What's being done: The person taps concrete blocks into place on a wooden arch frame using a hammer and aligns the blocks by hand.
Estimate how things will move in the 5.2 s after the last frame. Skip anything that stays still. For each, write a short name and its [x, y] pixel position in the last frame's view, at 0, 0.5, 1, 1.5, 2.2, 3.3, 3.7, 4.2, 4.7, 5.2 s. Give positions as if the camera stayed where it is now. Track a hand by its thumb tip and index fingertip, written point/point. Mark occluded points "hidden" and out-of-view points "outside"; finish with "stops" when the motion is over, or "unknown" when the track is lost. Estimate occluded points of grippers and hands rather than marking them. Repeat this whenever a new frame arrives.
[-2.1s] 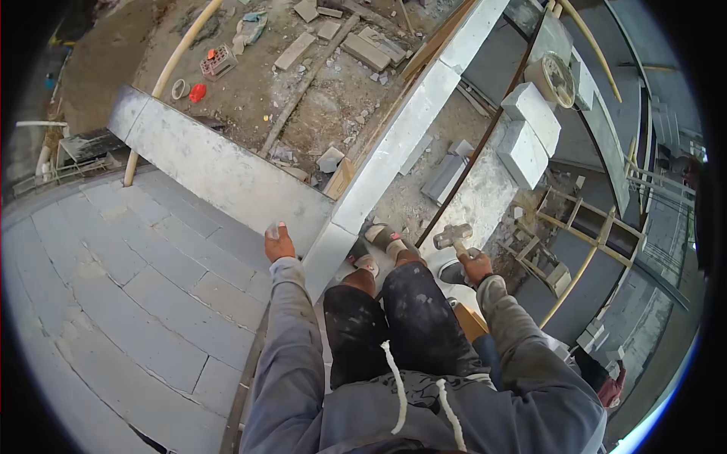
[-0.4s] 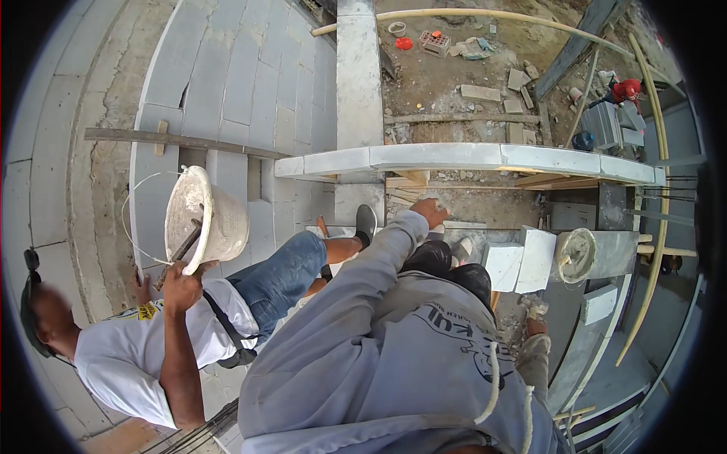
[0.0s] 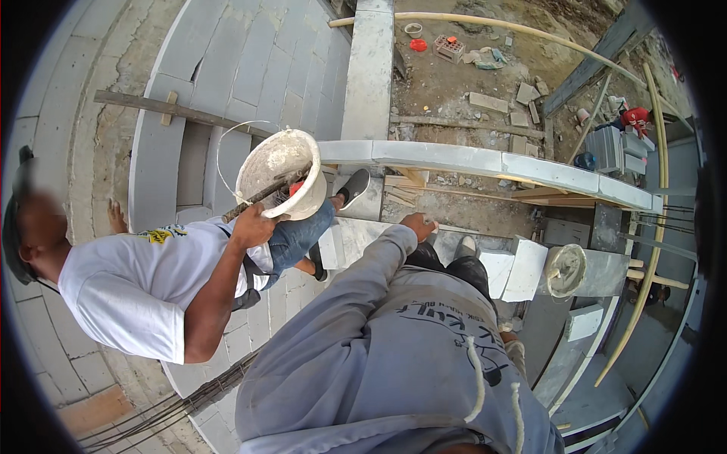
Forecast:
small sledge hammer with wooden handle: [509, 326] [533, 299] [519, 303] [510, 313] [529, 305] [486, 288] [468, 248] [398, 208] [380, 192] [386, 178]
left hand: [437, 226]/[427, 222] [449, 229]/[439, 226] [436, 230]/[434, 233] [442, 217]/[438, 218] [407, 230]/[402, 233] [302, 219]/[302, 223] [310, 183]/[311, 189] [310, 159]/[317, 173] [312, 157]/[319, 163] [349, 168]/[361, 175]
right hand: [497, 333]/[499, 334] [527, 311]/[530, 313] [518, 316]/[519, 315] [509, 325]/[509, 324] [525, 318]/[525, 318] [482, 298]/[485, 308] [463, 261]/[472, 267] [394, 215]/[400, 224] [373, 196]/[384, 202] [377, 185]/[387, 188]

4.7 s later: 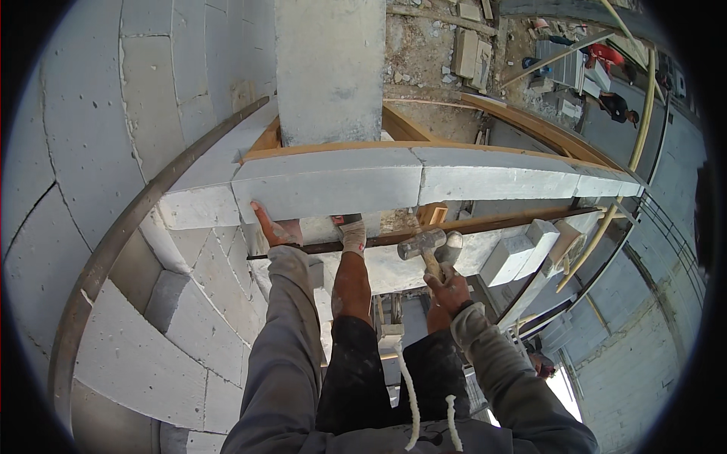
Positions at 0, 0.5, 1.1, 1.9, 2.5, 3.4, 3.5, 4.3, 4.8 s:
small sledge hammer with wooden handle: [426, 251] [452, 246] [425, 116] [420, 105] [414, 127] [417, 126] [418, 124] [422, 127] [434, 129]
left hand: [252, 205]/[260, 192] [358, 219]/[367, 204] [378, 193]/[388, 174] stops
right hand: [428, 277]/[437, 270] [452, 280]/[461, 272] [451, 140]/[458, 127] [447, 132]/[446, 115] [436, 150]/[441, 143] [443, 150]/[452, 148] [449, 144]/[448, 133] [445, 147]/[455, 145] [463, 146]/[465, 136]

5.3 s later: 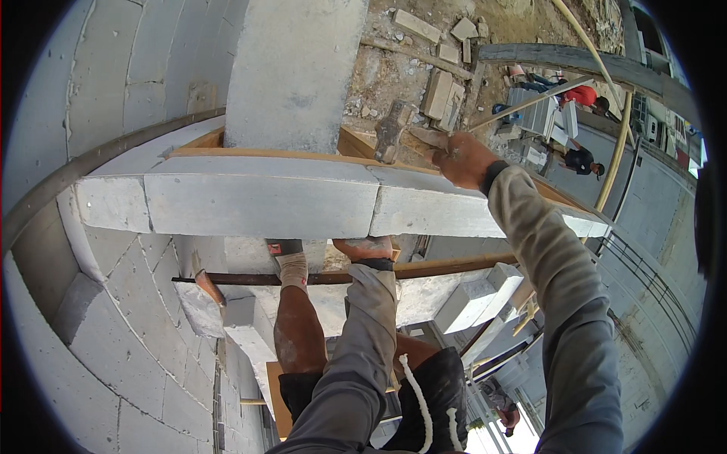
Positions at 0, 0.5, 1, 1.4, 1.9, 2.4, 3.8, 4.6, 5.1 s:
small sledge hammer with wooden handle: [402, 135] [388, 141] [391, 141] [420, 82] [386, 141] [454, 114] [415, 130] [492, 191] [466, 223]
left hand: [327, 224]/[343, 196] [326, 223]/[341, 196] [329, 223]/[342, 197] [327, 224]/[341, 197] [327, 222]/[342, 196] [322, 217]/[339, 191] [366, 220]/[375, 201] [400, 222]/[397, 212] [369, 241]/[352, 210]
right hand: [432, 154]/[441, 146] [417, 160]/[425, 158] [421, 162]/[433, 157] [443, 115]/[448, 118] [419, 159]/[423, 150] [486, 143]/[488, 121] [445, 150]/[455, 160] [497, 222]/[489, 207] [466, 247]/[457, 245]

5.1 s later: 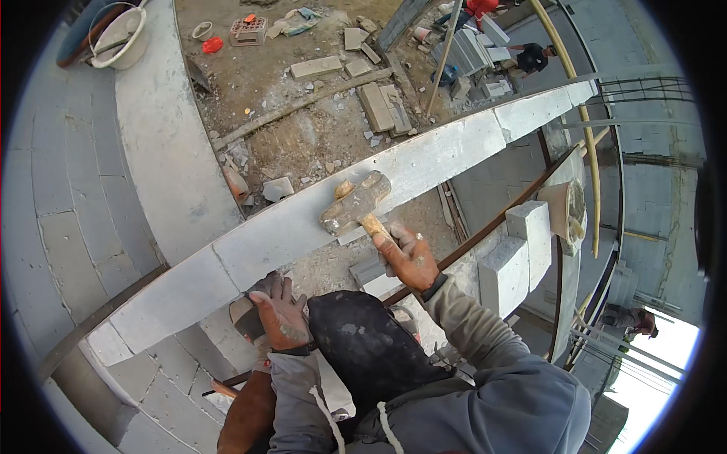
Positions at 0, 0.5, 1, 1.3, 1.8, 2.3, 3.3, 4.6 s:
small sledge hammer with wooden handle: [362, 212] [365, 214] [375, 215] [374, 214] [368, 220] [367, 221] [349, 211] [437, 318]
left hand: [259, 297]/[264, 274] [236, 283]/[238, 266] [244, 283]/[247, 273] [250, 283]/[246, 270] [244, 283]/[239, 271] [240, 285]/[244, 274] [237, 287]/[229, 268] [218, 270]/[220, 259]
right hand: [379, 238]/[378, 240] [368, 235]/[392, 208] [372, 239]/[386, 206] [374, 232]/[380, 202] [375, 240]/[384, 209] [373, 240]/[381, 205] [357, 229]/[370, 207] [434, 300]/[435, 297]

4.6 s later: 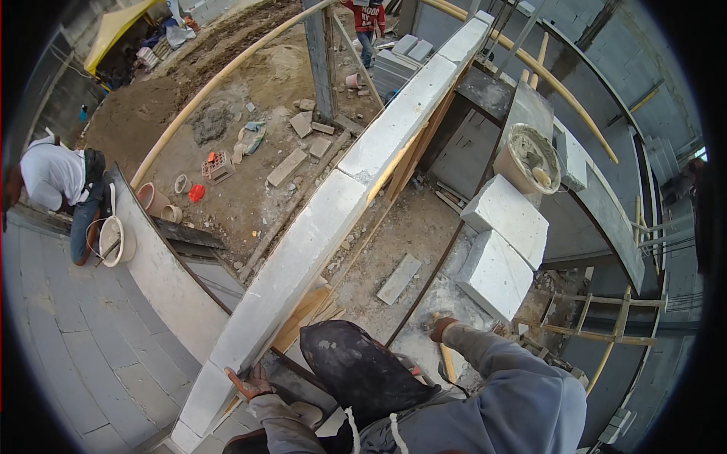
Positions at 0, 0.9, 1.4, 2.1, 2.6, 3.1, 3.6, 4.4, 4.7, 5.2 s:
small sledge hammer with wooden handle: [443, 346] hidden hidden hidden hidden hidden hidden [469, 394] stops
left hand: [225, 372]/[237, 365] [236, 363]/[245, 356] [223, 420]/[230, 412] outside outside outside unknown

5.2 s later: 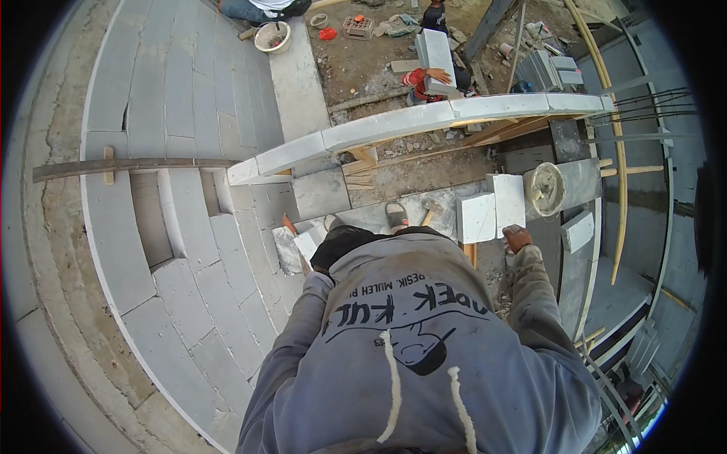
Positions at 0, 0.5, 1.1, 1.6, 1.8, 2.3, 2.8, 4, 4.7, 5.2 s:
left hand: [325, 287]/[321, 286] [330, 295]/[329, 287] [257, 207]/[270, 199] [343, 243]/[335, 239] [333, 274]/[329, 271] [309, 244]/[317, 247] [341, 158]/[343, 154] [334, 159]/[337, 155] [328, 188]/[328, 188] [308, 199]/[306, 196]
right hand: [504, 230]/[505, 235] [495, 212]/[496, 214] [429, 163]/[426, 164] [371, 221]/[374, 219] [403, 236]/[408, 234] [372, 223]/[380, 232] [345, 133]/[342, 133] [341, 133]/[341, 131] [300, 145]/[302, 144] [269, 160]/[269, 159]

